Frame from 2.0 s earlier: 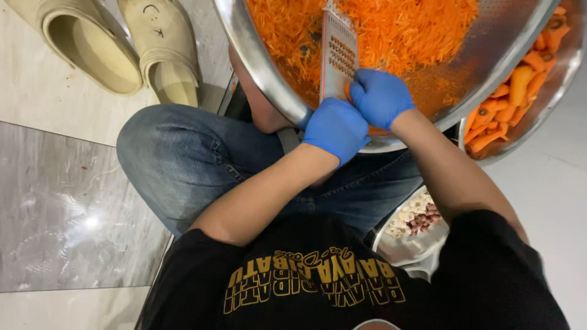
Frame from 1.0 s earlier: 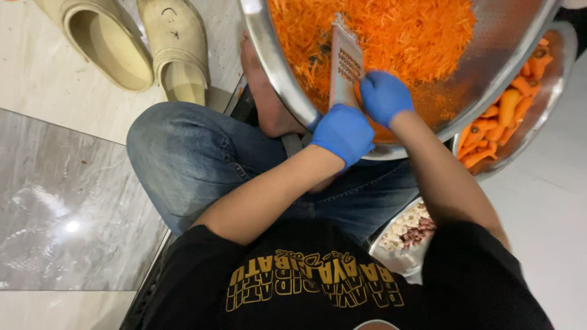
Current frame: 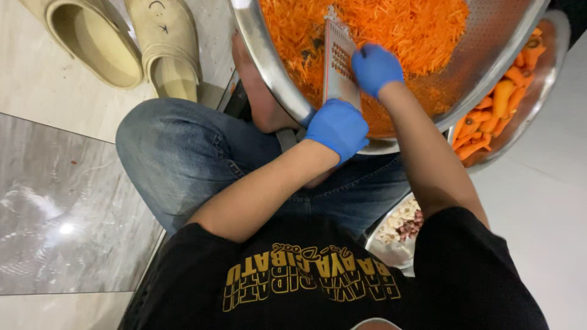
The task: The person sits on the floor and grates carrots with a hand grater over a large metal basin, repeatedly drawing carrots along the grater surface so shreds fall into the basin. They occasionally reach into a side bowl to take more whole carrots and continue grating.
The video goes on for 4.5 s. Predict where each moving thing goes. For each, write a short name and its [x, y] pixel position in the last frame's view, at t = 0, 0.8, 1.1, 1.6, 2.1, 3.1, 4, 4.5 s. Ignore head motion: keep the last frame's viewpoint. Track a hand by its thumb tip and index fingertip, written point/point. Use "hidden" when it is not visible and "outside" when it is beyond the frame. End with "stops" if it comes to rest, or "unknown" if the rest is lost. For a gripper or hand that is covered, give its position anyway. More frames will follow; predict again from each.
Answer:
flat metal hand grater: [340, 62] [332, 68] [340, 64] [336, 65] [339, 60] [332, 44] [341, 70] [344, 71]
short carrot piece: [360, 46] hidden hidden hidden hidden [353, 90] hidden hidden
left hand: [362, 145]/[349, 135] [363, 147]/[351, 141] [360, 139]/[349, 136] [358, 141]/[345, 137] [357, 133]/[339, 125] [337, 107]/[315, 101] [344, 133]/[338, 133] [347, 133]/[341, 133]
right hand: [358, 53]/[363, 58] [351, 53]/[355, 60] [359, 79]/[364, 83] [352, 75]/[355, 80] [367, 22]/[368, 40] [356, 82]/[368, 85] [355, 67]/[354, 73] [358, 63]/[359, 68]

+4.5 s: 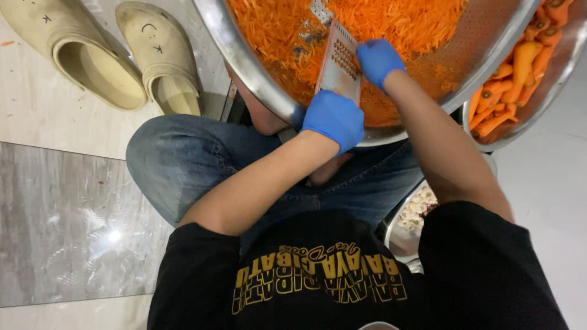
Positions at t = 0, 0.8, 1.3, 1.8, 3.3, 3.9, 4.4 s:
flat metal hand grater: [340, 62] [325, 46] [325, 48] [327, 45] [329, 47] stops
right hand: [356, 51]/[359, 55] [341, 61]/[348, 65] [343, 55]/[346, 56] [344, 56]/[346, 57] [344, 43]/[347, 45] [342, 67]/[343, 67] [348, 66]/[351, 68]

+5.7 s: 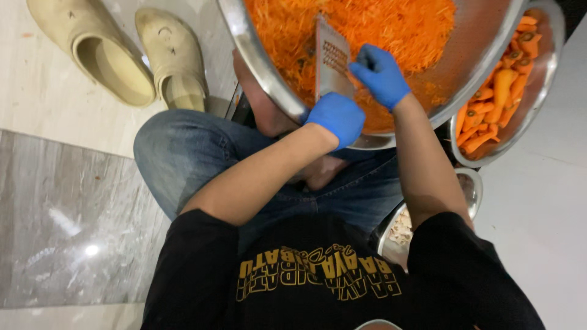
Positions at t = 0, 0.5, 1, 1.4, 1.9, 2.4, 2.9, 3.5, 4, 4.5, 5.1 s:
flat metal hand grater: [333, 60] [332, 65] [330, 68] [332, 73] [321, 57] [323, 62] [319, 62] [322, 63] [322, 66] [318, 63] [315, 64]
left hand: [353, 123]/[348, 125] [353, 130]/[350, 131] [355, 138]/[353, 138] [338, 118]/[328, 115] [330, 107]/[325, 111] [330, 104]/[326, 104] [328, 106]/[321, 108] [328, 106]/[323, 108] [329, 103]/[326, 105] [328, 106]/[323, 108] [323, 110]/[317, 111]
right hand: [349, 65]/[357, 67] [335, 24]/[342, 37] [332, 33]/[338, 44] [353, 54]/[357, 64] [326, 51]/[335, 61] [328, 44]/[332, 54] [329, 37]/[331, 53] [328, 39]/[332, 49] [331, 42]/[332, 49] [325, 36]/[330, 48] [323, 43]/[326, 52]

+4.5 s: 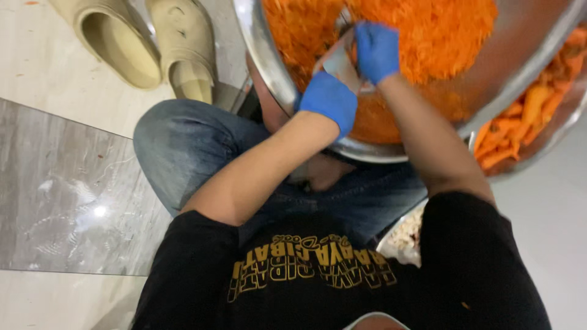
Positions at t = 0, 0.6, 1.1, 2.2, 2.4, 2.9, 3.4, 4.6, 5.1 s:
flat metal hand grater: [340, 59] [337, 59] [342, 60] [334, 55] [338, 56] [349, 49] [354, 45] [271, 2] [284, 12]
handful of shredded carrot: hidden hidden hidden hidden hidden hidden hidden [382, 55] [321, 56]
left hand: [345, 106]/[340, 107] [339, 110]/[333, 110] [339, 110]/[334, 107] [343, 106]/[338, 106] [341, 106]/[336, 106] [344, 92]/[339, 91] [362, 92]/[343, 85] outside outside/[303, 3]
right hand: [352, 28]/[355, 41] [349, 36]/[350, 45] [353, 26]/[353, 45] [352, 34]/[354, 47] [350, 31]/[352, 42] [354, 6]/[372, 11] [451, 27]/[441, 39] [404, 38]/[431, 23] [314, 83]/[343, 46]

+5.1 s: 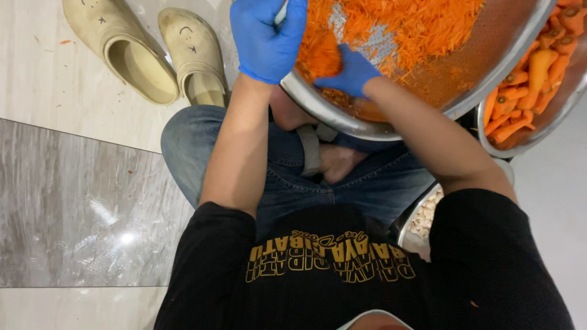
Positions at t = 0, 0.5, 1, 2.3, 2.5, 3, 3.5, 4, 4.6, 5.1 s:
flat metal hand grater: [282, 11] outside outside [339, 57] [334, 55] [336, 54] [338, 53] [337, 52] [348, 54] [344, 55]
handful of shredded carrot: [321, 55] outside hidden hidden hidden hidden hidden hidden hidden hidden
left hand: outside/[297, 0] outside outside [307, 60]/[285, 66] [302, 56]/[281, 62] [300, 49]/[281, 56] [302, 53]/[284, 62] [302, 51]/[281, 64] [318, 50]/[296, 62] [313, 47]/[294, 53]
right hand: [317, 81]/[341, 43] outside [314, 80]/[317, 62] [492, 98]/[509, 100] [484, 88]/[497, 91] [495, 117]/[511, 112] [525, 19]/[544, 6] [513, 10]/[513, 25] [489, 56]/[511, 36] [535, 82]/[542, 82]

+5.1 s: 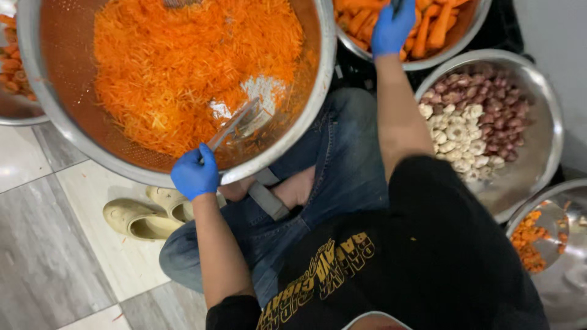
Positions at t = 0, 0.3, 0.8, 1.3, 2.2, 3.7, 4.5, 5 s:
slim peeled carrot: hidden [297, 88] [275, 117] [268, 115] [255, 112] [263, 124] [262, 115] [271, 116]
left hand: [203, 143]/[204, 154] [213, 141]/[209, 153] [234, 154]/[230, 158] [265, 153]/[260, 148] [279, 147]/[279, 148] stops
right hand: outside [302, 65]/[300, 58] [227, 108]/[243, 98] [264, 101]/[256, 87] [261, 113]/[261, 105] [269, 121]/[272, 113] [265, 110]/[272, 106] [273, 108]/[278, 104]

